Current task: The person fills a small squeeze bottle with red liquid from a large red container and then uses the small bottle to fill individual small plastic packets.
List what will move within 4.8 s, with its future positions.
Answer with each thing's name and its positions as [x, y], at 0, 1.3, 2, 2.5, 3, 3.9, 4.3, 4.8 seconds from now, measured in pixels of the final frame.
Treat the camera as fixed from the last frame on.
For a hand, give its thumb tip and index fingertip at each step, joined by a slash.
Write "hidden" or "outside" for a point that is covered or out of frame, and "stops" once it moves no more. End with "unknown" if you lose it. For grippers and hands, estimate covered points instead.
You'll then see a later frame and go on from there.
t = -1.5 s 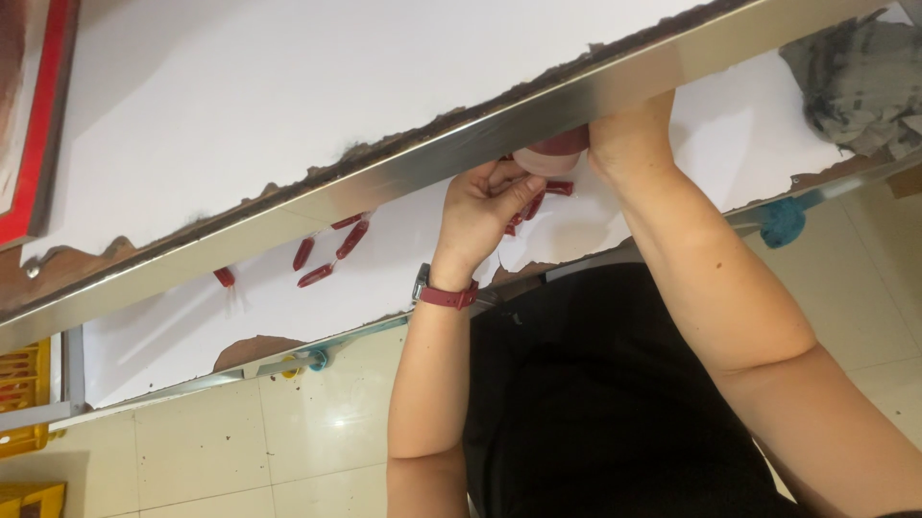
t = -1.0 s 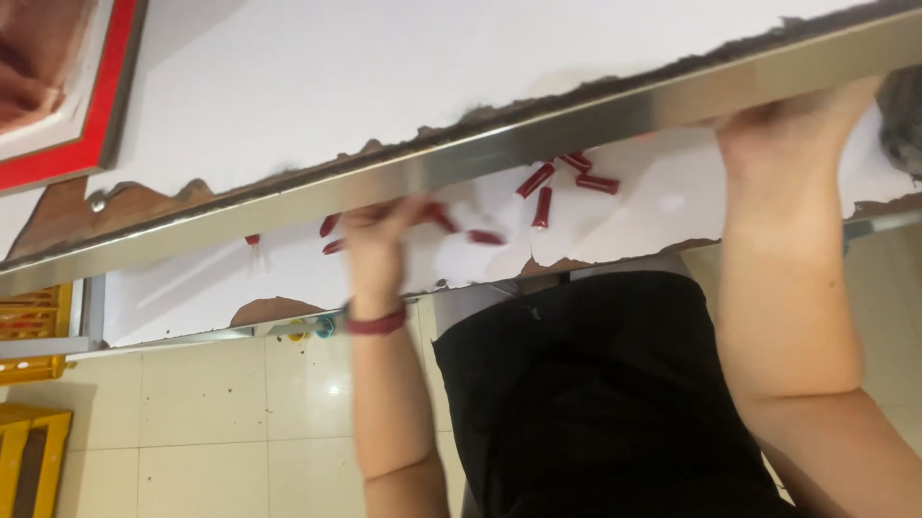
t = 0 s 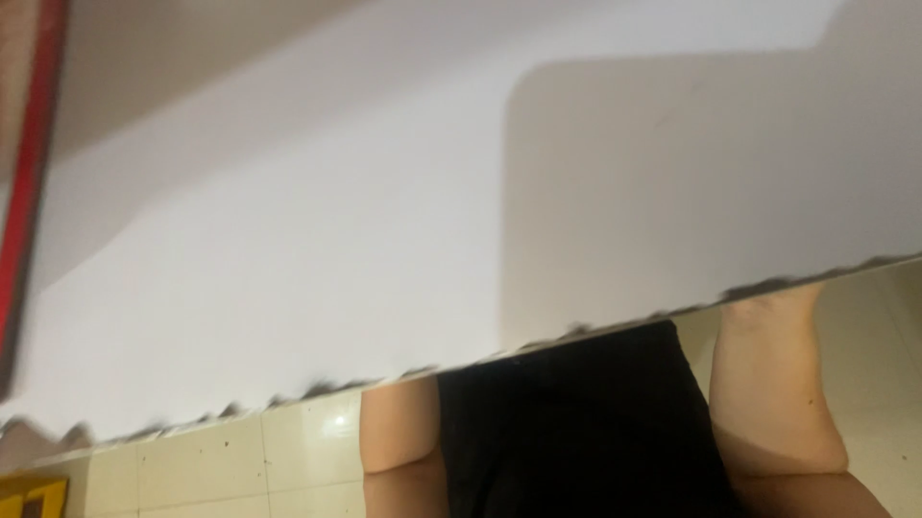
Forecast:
squeeze bottle of red liquid: hidden [575, 234] [528, 225] [513, 221] [513, 218] [519, 201] [726, 159] [767, 227]
clear plastic packet strip: hidden [499, 265] [513, 260] [507, 271] [507, 273] [510, 270] [333, 305] hidden
left hand: [419, 242]/[422, 247] [502, 276]/[492, 253] [518, 251]/[500, 220] [511, 242]/[489, 202] [521, 247]/[490, 195] [512, 244]/[490, 191] [293, 285]/[279, 268] [438, 216]/[437, 217]
right hand: [887, 135]/[765, 108] [618, 163]/[631, 140] [542, 151]/[554, 162] [505, 167]/[512, 160] [501, 166]/[515, 150] [535, 132]/[547, 122] [854, 93]/[751, 53] [880, 139]/[791, 109]

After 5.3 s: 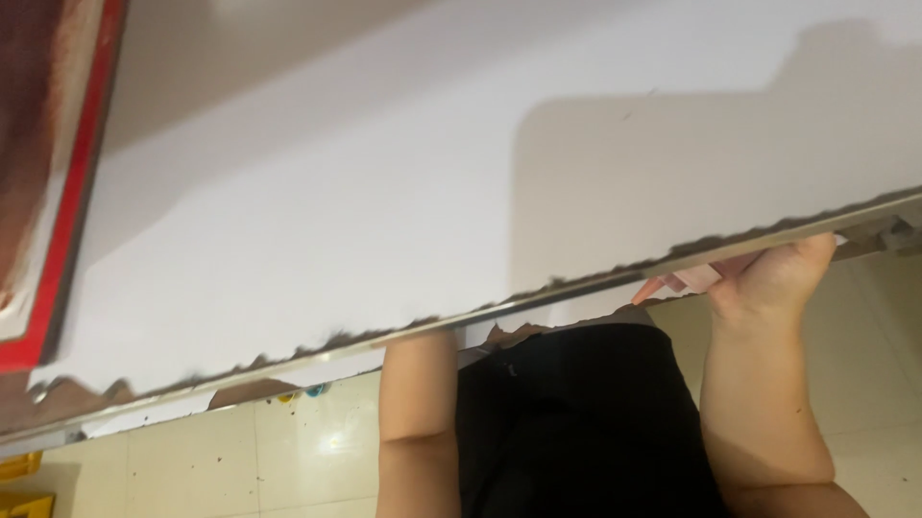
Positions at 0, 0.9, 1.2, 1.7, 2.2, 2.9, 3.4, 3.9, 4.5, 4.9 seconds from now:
squeeze bottle of red liquid: [728, 268] [621, 213] [646, 211] [639, 216] [575, 224] [524, 219] [516, 223] [522, 218] [529, 206] [649, 170]
clear plastic packet strip: hidden [465, 268] [499, 268] [506, 274] [510, 276] [510, 264] [508, 275] [513, 274] [519, 274] [498, 269]
left hand: [443, 206]/[441, 201] [459, 258]/[457, 241] [493, 271]/[491, 252] [503, 282]/[490, 261] [517, 271]/[494, 232] [522, 248]/[492, 210] [518, 246]/[499, 205] [526, 248]/[508, 208] [528, 245]/[508, 188] [482, 250]/[458, 206]
right hand: [823, 182]/[740, 173] [683, 156]/[646, 127] [732, 146]/[694, 108] [731, 151]/[708, 109] [595, 180]/[650, 121] [538, 155]/[536, 154] [502, 169]/[520, 162] [518, 162]/[531, 154] [539, 140]/[545, 136] [743, 69]/[688, 61]

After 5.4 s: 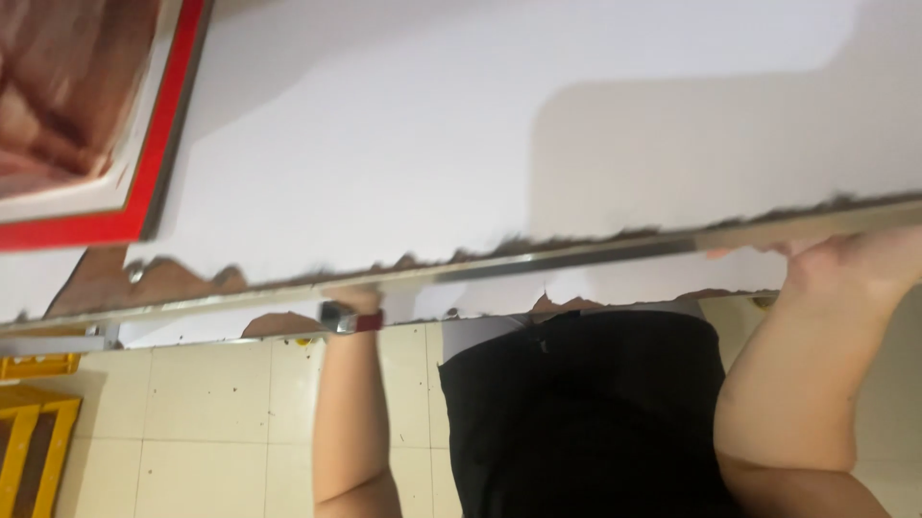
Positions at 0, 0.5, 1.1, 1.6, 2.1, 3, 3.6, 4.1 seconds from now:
squeeze bottle of red liquid: [785, 248] [749, 226] [704, 200] [678, 187] [624, 190] [589, 187] [589, 180] [591, 176]
clear plastic packet strip: hidden hidden [483, 248] [527, 263] [546, 256] [564, 233] [555, 245] [557, 244]
left hand: [406, 227]/[395, 213] [484, 200]/[482, 187] [481, 219]/[475, 208] [525, 262]/[515, 248] [554, 250]/[536, 231] [580, 222]/[560, 177] [575, 218]/[556, 167] [576, 216]/[559, 164]
right hand: outside/[861, 86] outside/[888, 124] [791, 131]/[767, 111] [792, 130]/[737, 97] [647, 154]/[702, 90] [591, 126]/[607, 121] [600, 123]/[614, 113] [590, 123]/[624, 96]

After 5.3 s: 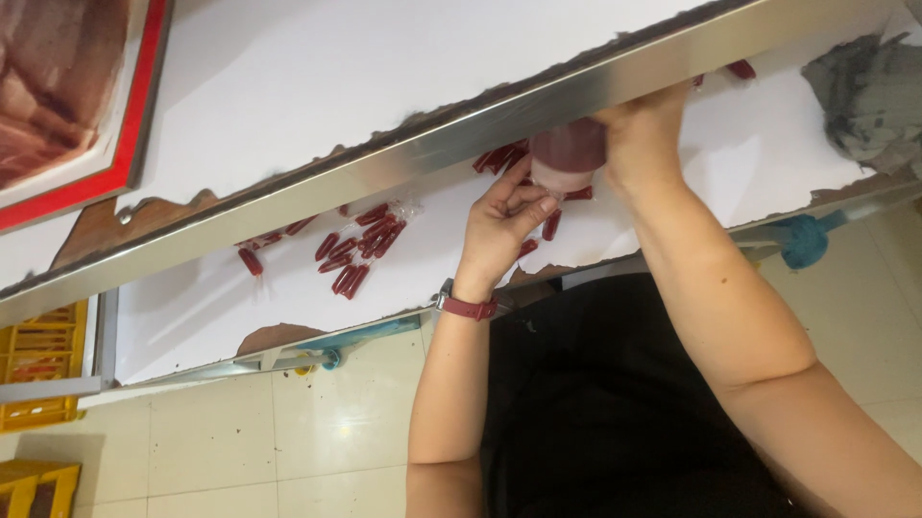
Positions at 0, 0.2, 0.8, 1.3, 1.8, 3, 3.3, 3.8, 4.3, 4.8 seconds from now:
squeeze bottle of red liquid: [568, 148] [703, 106] [772, 189] [782, 202] [678, 149] [578, 153] [561, 158] [551, 168] [551, 162] [554, 158]
clear plastic packet strip: [545, 230] [487, 246] hidden hidden hidden hidden hidden hidden hidden hidden
clear plastic packet strip: hidden hidden hidden hidden [444, 202] [526, 228] [535, 226] [532, 238] [540, 237] [548, 236]
left hand: [551, 202]/[534, 156] [464, 220]/[447, 176] [453, 205]/[445, 193] [498, 174]/[490, 167] [444, 193]/[438, 190] [530, 216]/[502, 173] [548, 215]/[516, 151] [550, 209]/[528, 159] [551, 214]/[531, 156] [555, 210]/[544, 161]
right hand: [591, 79]/[623, 48] [820, 15]/[732, 5] [880, 107]/[787, 94] [884, 127]/[833, 89] [748, 91]/[729, 57] [564, 119]/[602, 77] [566, 107]/[596, 76] [543, 125]/[559, 94] [529, 119]/[547, 94] [531, 110]/[552, 86]

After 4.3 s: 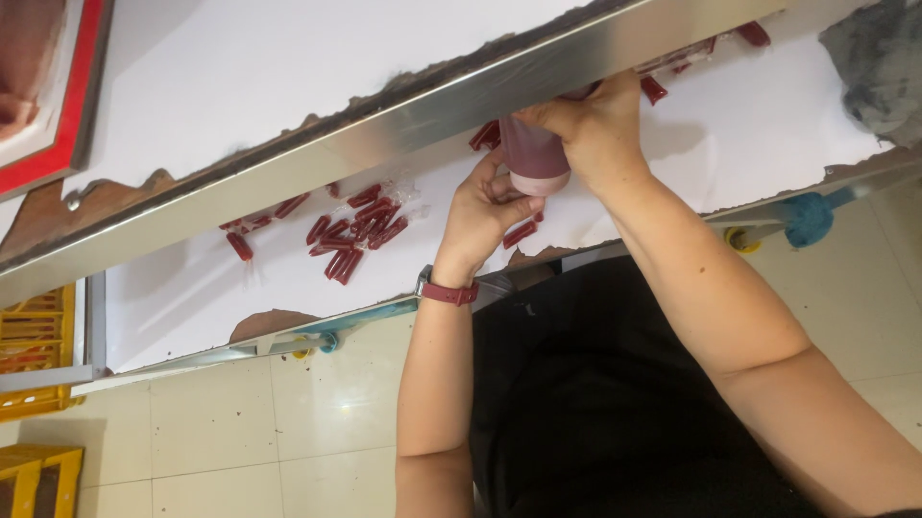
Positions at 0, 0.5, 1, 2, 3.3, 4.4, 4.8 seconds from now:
squeeze bottle of red liquid: [534, 145] [538, 142] [548, 135] [751, 190] [612, 108] [526, 135] [528, 136]
clear plastic packet strip: hidden hidden hidden hidden [484, 244] [529, 232] [531, 230]
left hand: [539, 199]/[515, 141] [543, 195]/[529, 145] [546, 192]/[536, 145] [432, 203]/[429, 203] [468, 226]/[456, 219] [524, 182]/[478, 125] [540, 188]/[503, 126]
right hand: [509, 102]/[527, 75] [511, 92]/[531, 66] [524, 81]/[546, 52] [912, 60]/[797, 9] [684, 48]/[639, 12] [511, 70]/[535, 40] [519, 61]/[541, 37]

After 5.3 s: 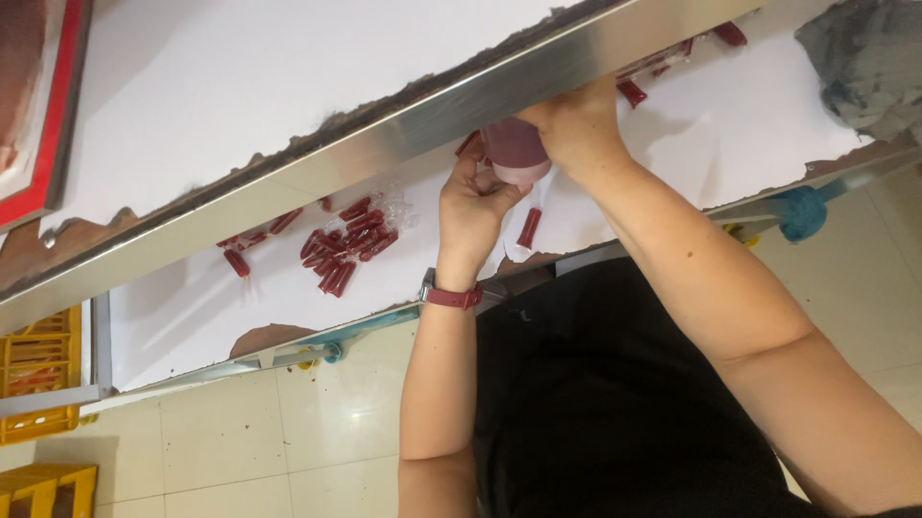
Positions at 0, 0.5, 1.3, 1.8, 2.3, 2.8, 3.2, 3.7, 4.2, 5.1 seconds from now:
squeeze bottle of red liquid: [516, 144] [520, 142] [529, 129] [628, 85] [747, 124] [821, 137] [704, 133] [596, 113] [579, 135] [771, 152]
clear plastic packet strip: [532, 216] [536, 215] [542, 211] [490, 230] hidden hidden hidden hidden hidden hidden
clear plastic packet strip: hidden hidden hidden hidden hidden hidden hidden [496, 245] [516, 239] [541, 295]
left hand: [526, 181]/[495, 133] [534, 182]/[515, 151] [543, 176]/[528, 132] [460, 197]/[438, 155] [431, 190]/[430, 163] [501, 156]/[498, 146] [415, 185]/[411, 176] [493, 241]/[485, 230] [522, 235]/[512, 221] [536, 304]/[530, 279]
right hand: [497, 93]/[523, 55] [485, 96]/[502, 70] [496, 76]/[519, 46] outside [827, 67]/[752, 12] [895, 112]/[852, 55] [770, 78]/[736, 48] [658, 43]/[617, 12] [602, 95]/[626, 20] [869, 160]/[761, 100]

